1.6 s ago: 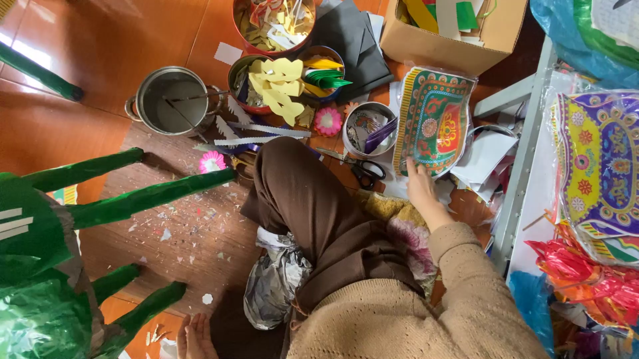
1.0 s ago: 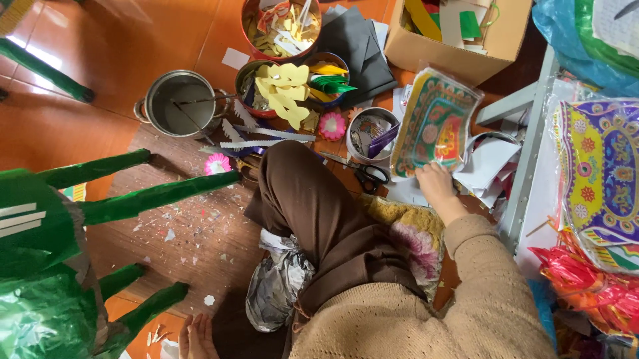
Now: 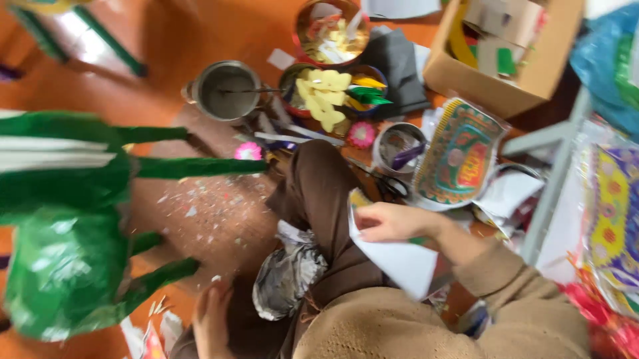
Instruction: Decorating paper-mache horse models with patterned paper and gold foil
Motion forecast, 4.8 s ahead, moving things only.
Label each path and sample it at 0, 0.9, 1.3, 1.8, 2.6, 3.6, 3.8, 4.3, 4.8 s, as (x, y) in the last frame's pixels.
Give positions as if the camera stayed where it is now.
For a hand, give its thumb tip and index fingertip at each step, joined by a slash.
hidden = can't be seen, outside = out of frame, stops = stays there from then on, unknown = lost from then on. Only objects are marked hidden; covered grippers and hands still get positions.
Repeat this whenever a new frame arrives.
green patterned saddle-cloth sheet: (394, 254) (227, 247) (224, 243) (226, 233) (226, 229) (239, 225) stops
wooden glue stick: (238, 111) (238, 111) (238, 111) (231, 107) (236, 128) (259, 191) (255, 191) (272, 196) (226, 200)
left hand: (218, 292)/(221, 285) (167, 291)/(195, 261) (171, 279)/(198, 255) (199, 264)/(191, 254) (203, 268)/(198, 265) (261, 253)/(224, 243) stops
right hand: (359, 238)/(360, 235) (257, 236)/(261, 232) (242, 224)/(248, 221) (224, 132)/(230, 110) (250, 143)/(243, 140) (262, 205)/(259, 211) (258, 198)/(254, 204) (276, 203)/(278, 205) (237, 212)/(231, 215)

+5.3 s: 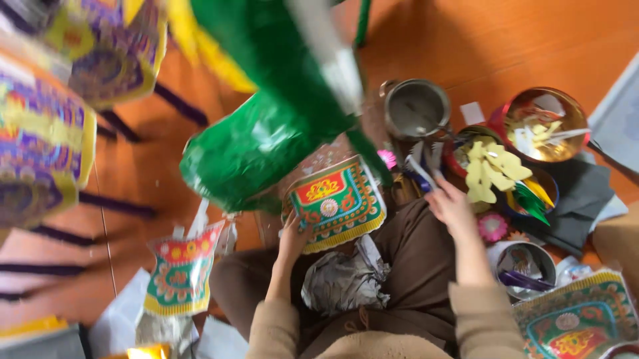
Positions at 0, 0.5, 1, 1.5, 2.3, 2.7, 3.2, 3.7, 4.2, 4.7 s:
green patterned saddle-cloth sheet: (334, 206) (328, 207) (328, 207) (328, 207) (328, 207) (328, 207) (328, 207) (328, 207) (307, 228) (300, 213)
wooden glue stick: (427, 172) (408, 135) stops
pale gold paper cutout: hidden hidden (479, 176) (324, 216) (318, 205) (323, 211) (331, 213) (321, 216) (304, 236) (294, 220)
left hand: (312, 226)/(306, 213) (287, 250)/(288, 243) (291, 250)/(292, 245) (347, 233)/(332, 224) (313, 196)/(312, 194) (327, 204)/(325, 186) (333, 207)/(333, 189) (303, 202)/(303, 194) (269, 238)/(266, 237) (218, 209)/(223, 212)
right hand: (433, 190)/(436, 179) (449, 156)/(452, 151) (481, 180)/(478, 182) (332, 248)/(337, 243) (327, 219)/(319, 201) (326, 220)/(322, 206) (332, 231)/(335, 231) (335, 236)/(340, 243) (358, 198)/(344, 192) (329, 164)/(330, 164)

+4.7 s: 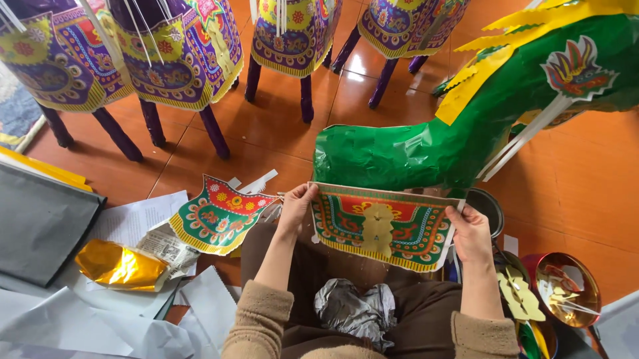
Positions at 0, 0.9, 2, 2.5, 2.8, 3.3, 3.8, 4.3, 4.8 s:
green patterned saddle-cloth sheet: (381, 227) (388, 201) (388, 199) (389, 200) (387, 199) stops
pale gold paper cutout: (377, 229) (386, 205) stops
left hand: (317, 186)/(317, 190) (326, 178)/(321, 178) (395, 155)/(382, 138) (394, 154)/(383, 139) (393, 154)/(383, 138) (328, 172)/(319, 130) (321, 170)/(317, 130) (367, 132)/(365, 114) (388, 132)/(394, 126)
right hand: (441, 205)/(443, 205) (454, 187)/(461, 195) (458, 190)/(490, 178) (441, 180)/(517, 149) (446, 179)/(515, 141) (472, 255)/(467, 244) (458, 273)/(457, 266) (458, 271)/(458, 265) (469, 283)/(471, 279)

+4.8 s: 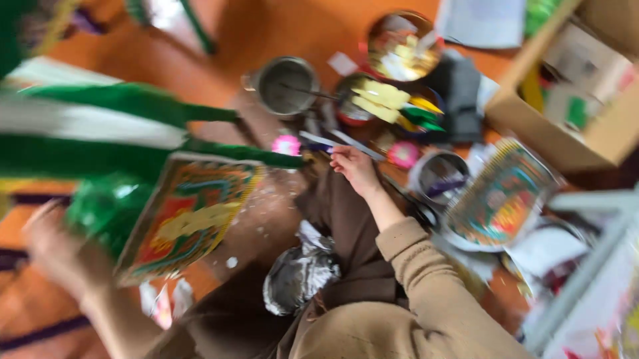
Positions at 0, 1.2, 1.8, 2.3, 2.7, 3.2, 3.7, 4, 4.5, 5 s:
plastic pack of green patterned sheets: (499, 194) (499, 194) (520, 191) (481, 203) stops
wooden glue stick: (301, 103) (301, 103) (301, 103) (301, 103) (295, 103) (285, 124) (333, 217) (267, 212) (262, 220) (287, 247)
pink saddle cutout with white back: hidden hidden hidden (295, 238) (267, 226) (265, 231) (267, 227) (264, 230) (264, 230) (271, 221)
left hand: (64, 216)/(61, 202) (235, 263)/(241, 257) (235, 264)/(240, 257) (294, 249)/(286, 231) (255, 234)/(265, 225) (267, 244)/(264, 235) (268, 237)/(266, 234) (267, 243)/(263, 238) (268, 243)/(266, 236) (289, 239)/(269, 232)
right hand: (334, 156)/(333, 151) (454, 233)/(448, 232) (465, 233)/(473, 243) (275, 232)/(280, 238) (302, 119)/(295, 116) (290, 148)/(286, 146) (325, 220)/(319, 222) (279, 226)/(267, 223) (277, 230)/(260, 226) (309, 253)/(299, 251)

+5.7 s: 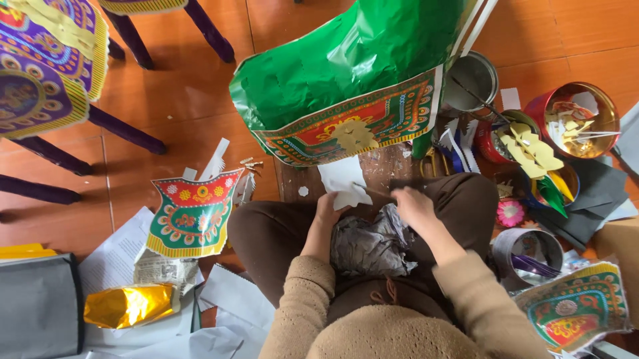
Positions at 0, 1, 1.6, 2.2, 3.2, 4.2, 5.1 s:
wooden glue stick: (377, 191) (389, 172) (377, 162) (389, 184) (465, 102) stops
pink saddle cutout with white back: (343, 182) (350, 178) (345, 182) (340, 180) (339, 184) (290, 67) (297, 69)
left hand: (339, 189)/(332, 191) (357, 204)/(344, 185) (336, 187)/(331, 191) (334, 186)/(329, 190) (309, 199)/(298, 173) (263, 78)/(264, 64) (313, 110)/(274, 58)
right hand: (399, 204)/(393, 199) (406, 172)/(402, 171) (381, 170)/(379, 178) (406, 190)/(405, 194) (358, 178)/(354, 177) (323, 64)/(315, 58) (244, 28)/(286, 44)

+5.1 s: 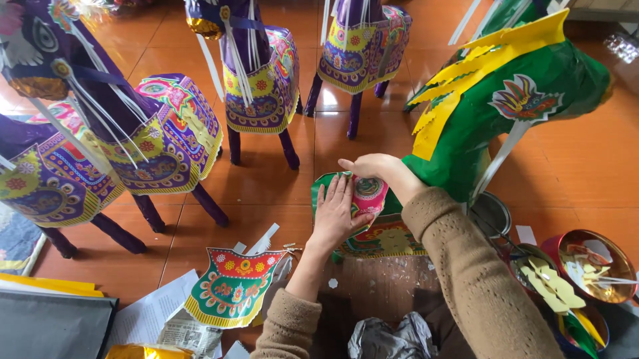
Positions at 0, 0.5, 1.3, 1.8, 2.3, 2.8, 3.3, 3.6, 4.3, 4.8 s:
green paper-mache horse: (429, 175) (429, 175) (429, 175) (423, 181) (429, 184) (426, 186) (409, 184) (404, 175) (353, 150) (335, 181)
left hand: (373, 218)/(351, 180) (369, 231)/(350, 182) (374, 164)/(377, 163) (334, 183)/(333, 174) (325, 180)/(322, 187) (326, 184)/(324, 186) (282, 221)/(277, 212) (339, 285)/(344, 288) (409, 286)/(400, 274) (391, 306)/(384, 297)
right hand: (338, 161)/(357, 172) (381, 226)/(374, 182) (362, 256)/(349, 239) (384, 303)/(380, 279) (394, 313)/(389, 297) (392, 322)/(387, 308) (450, 259)/(452, 254) (449, 236)/(467, 220) (409, 266)/(403, 257) (410, 242)/(405, 232)

